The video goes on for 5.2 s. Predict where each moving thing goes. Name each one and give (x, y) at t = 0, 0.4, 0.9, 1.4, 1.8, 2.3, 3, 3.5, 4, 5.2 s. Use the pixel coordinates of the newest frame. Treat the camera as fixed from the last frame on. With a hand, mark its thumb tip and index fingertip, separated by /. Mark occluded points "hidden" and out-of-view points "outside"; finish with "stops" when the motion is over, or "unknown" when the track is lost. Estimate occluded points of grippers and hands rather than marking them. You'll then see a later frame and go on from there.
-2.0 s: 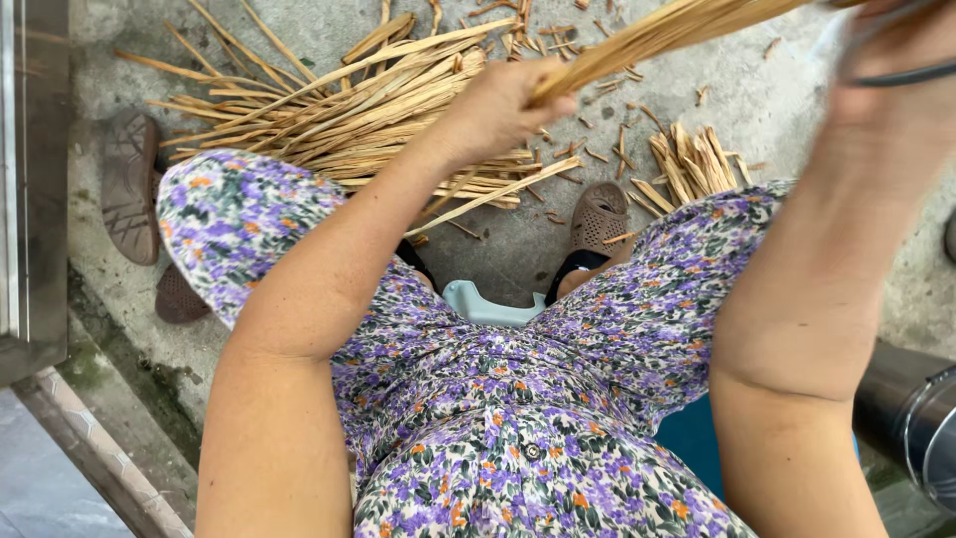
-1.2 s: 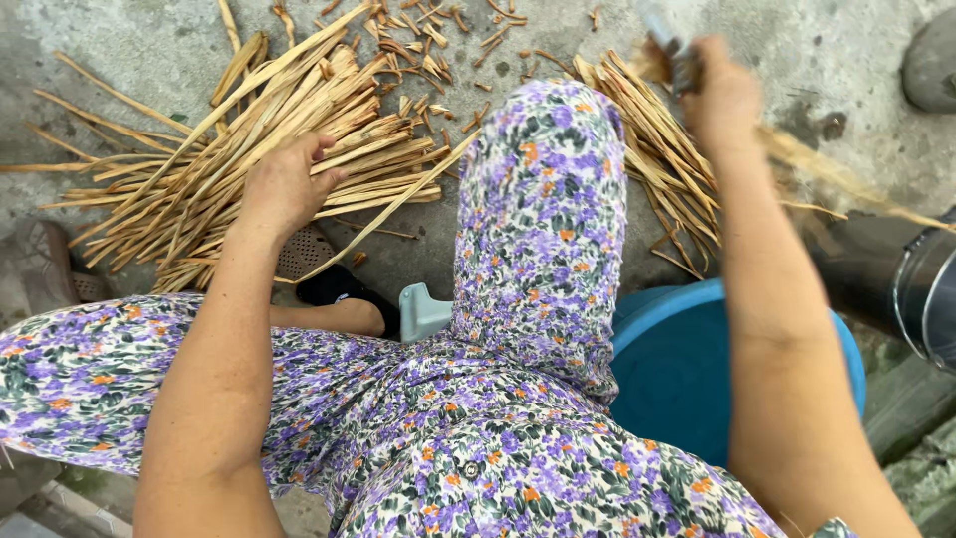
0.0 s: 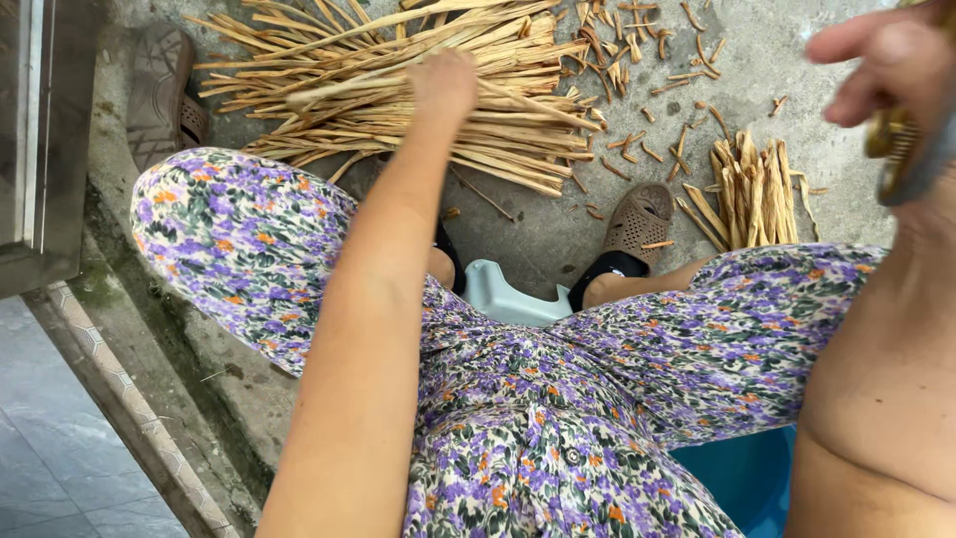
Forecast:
large metal scissors: hidden outside outside outside outside outside (898, 65) (831, 68) (753, 103) (615, 126)
bunch of dried stalks: hidden hidden outside (620, 20) (728, 104) (720, 135) (606, 165) (598, 177) (599, 173) (503, 134)
left hand: (469, 83)/(463, 67) (428, 23)/outside (461, 34)/(447, 10) (603, 79)/(613, 69) (649, 175)/(676, 166) (633, 194)/(654, 202) (637, 195)/(656, 156) (643, 193)/(658, 165) (639, 208)/(655, 150) (545, 93)/(555, 89)

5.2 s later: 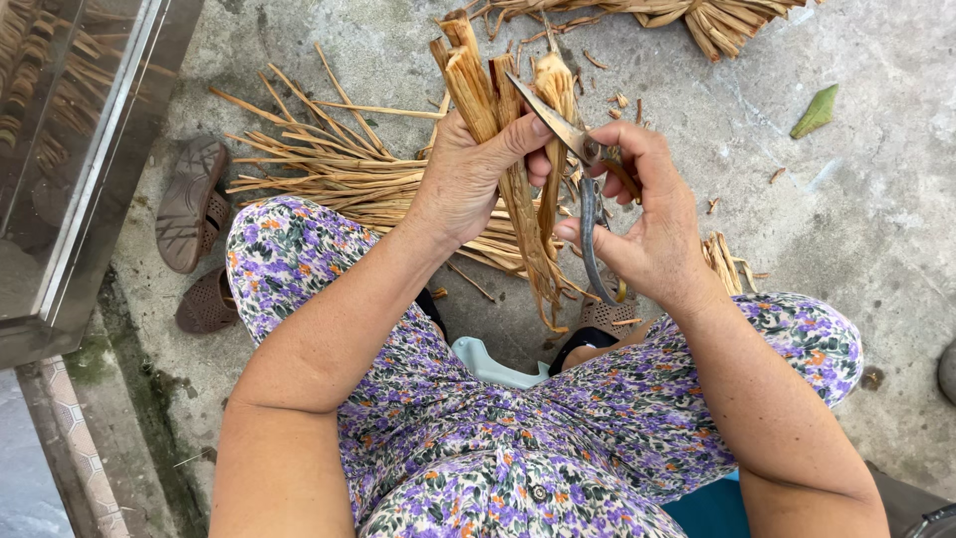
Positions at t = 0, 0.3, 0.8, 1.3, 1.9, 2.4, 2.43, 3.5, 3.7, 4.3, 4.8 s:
large metal scissors: (590, 154) (583, 154) (656, 126) (655, 142) (683, 133) (688, 131) (674, 142) (620, 151) (661, 144) (679, 138) (687, 134)
bunch of dried stalks: (508, 157) (511, 158) (524, 155) (561, 182) (571, 181) (540, 174) (539, 170) (517, 159) (536, 171) (577, 221) (542, 198)
left hand: (538, 124)/(545, 126) (542, 119)/(539, 116) (552, 130)/(557, 119) (598, 181)/(592, 83) (607, 203)/(608, 126) (576, 165)/(580, 146) (572, 161)/(577, 143) (547, 127)/(555, 114) (562, 142)/(577, 128) (613, 220)/(617, 208) (581, 163)/(581, 171)
right hand: (557, 231)/(600, 137) (556, 224)/(598, 148) (599, 184)/(652, 122) (599, 186)/(657, 131) (626, 171)/(677, 119) (622, 189)/(678, 128) (615, 193)/(671, 129) (578, 200)/(624, 145) (596, 185)/(652, 137) (621, 183)/(669, 128) (632, 181)/(677, 127)

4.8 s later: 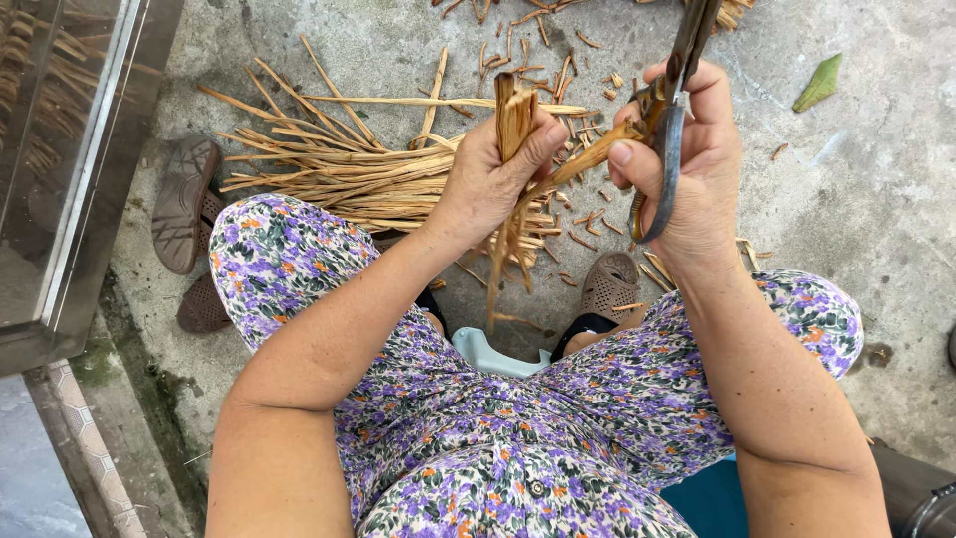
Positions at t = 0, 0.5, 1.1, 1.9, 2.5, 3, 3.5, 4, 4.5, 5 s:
large metal scissors: (672, 90) (674, 84) (571, 123) (614, 96) (600, 111) (643, 74) (591, 101) (554, 110) (564, 109) (642, 87)
bunch of dried stalks: (518, 172) (521, 163) (495, 139) (497, 140) (551, 160) (527, 163) (502, 135) (495, 133) (495, 132) (556, 153)
left hand: (559, 130)/(561, 141) (563, 137)/(571, 119) (514, 97)/(525, 82) (513, 87)/(530, 80) (581, 178)/(568, 124) (557, 134)/(566, 135) (521, 93)/(523, 84) (508, 85)/(512, 74) (511, 83)/(515, 75) (593, 159)/(577, 128)
right hand: (613, 147)/(662, 84) (604, 143)/(660, 82) (530, 190)/(586, 101) (560, 150)/(606, 98) (550, 149)/(609, 84) (588, 131)/(627, 76) (548, 160)/(599, 78) (518, 180)/(569, 100) (539, 170)/(577, 109) (584, 131)/(648, 66)

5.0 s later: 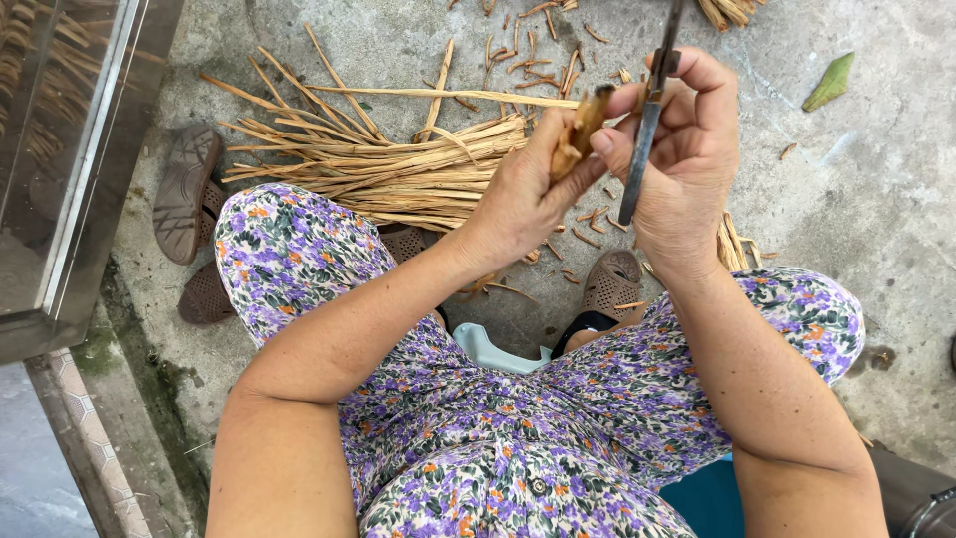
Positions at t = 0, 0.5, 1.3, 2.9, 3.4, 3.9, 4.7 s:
large metal scissors: (654, 93) (670, 84) (572, 118) (639, 145) (782, 214) (862, 252) (855, 260)
bunch of dried stalks: (565, 157) (548, 168) (503, 137) (567, 177) (768, 282) (893, 348) hidden
left hand: (602, 163)/(586, 131) (589, 164)/(585, 136) (532, 97)/(535, 87) (610, 132)/(619, 126) (582, 191)/(592, 153) (573, 186)/(572, 158) unknown
right hand: (594, 136)/(661, 72) (616, 135)/(661, 71) (536, 185)/(588, 109) (599, 124)/(616, 119) unknown

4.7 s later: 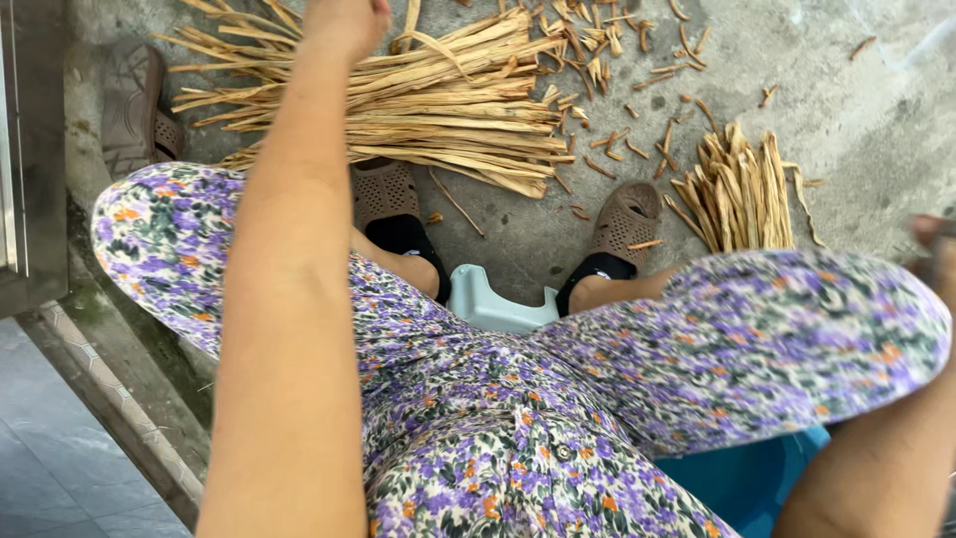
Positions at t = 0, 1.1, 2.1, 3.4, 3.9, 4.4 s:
large metal scissors: (934, 262) (812, 45) outside (830, 24) (655, 76) (638, 78)
bunch of dried stalks: hidden hidden (549, 111) (597, 157) (551, 101) (550, 104)
right hand: (890, 234)/(931, 207) (744, 121)/(780, 55) outside (699, 98)/outside (576, 183)/(665, 35) (563, 178)/(635, 47)

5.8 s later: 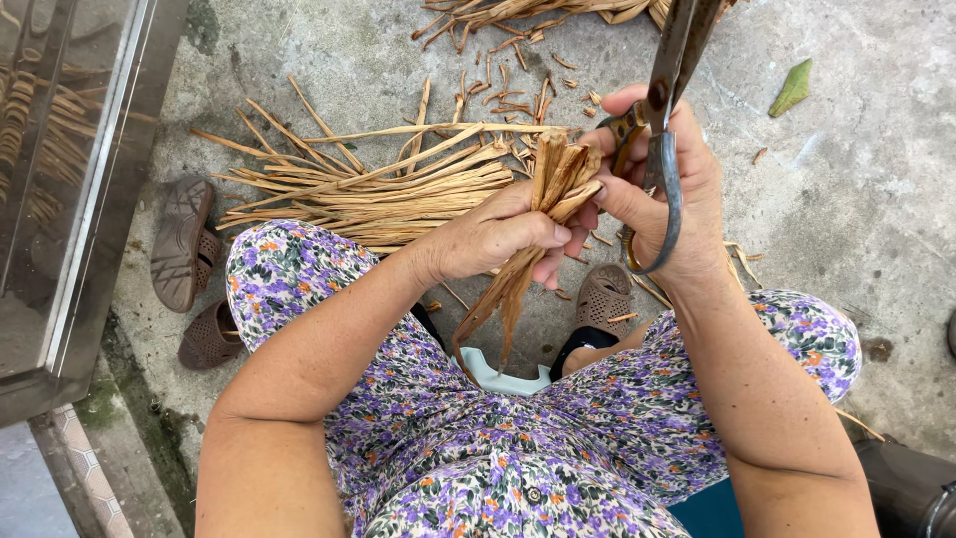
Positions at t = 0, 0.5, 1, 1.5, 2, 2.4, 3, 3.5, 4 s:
large metal scissors: (657, 108) (678, 92) (572, 152) (556, 149) (555, 154) (615, 126) (645, 114) (672, 85) (608, 129)
bunch of dried stalks: (538, 224) (537, 203) (506, 162) (507, 163) (506, 164) (511, 164) (547, 195) (519, 194) (499, 169)
left hand: (558, 234)/(582, 226) (564, 180)/(577, 172) (505, 125)/(519, 110) (509, 117)/(522, 115) (512, 119)/(524, 113) (516, 125)/(535, 116) (583, 189)/(579, 110) (533, 136)/(548, 135) (535, 141)/(532, 127)
right hand: (590, 187)/(620, 106) (601, 158)/(637, 92) (530, 208)/(573, 126) (516, 210)/(561, 135) (513, 204)/(548, 139) (554, 160)/(585, 119) (575, 156)/(612, 109) (597, 153)/(623, 89) (551, 180)/(589, 112)

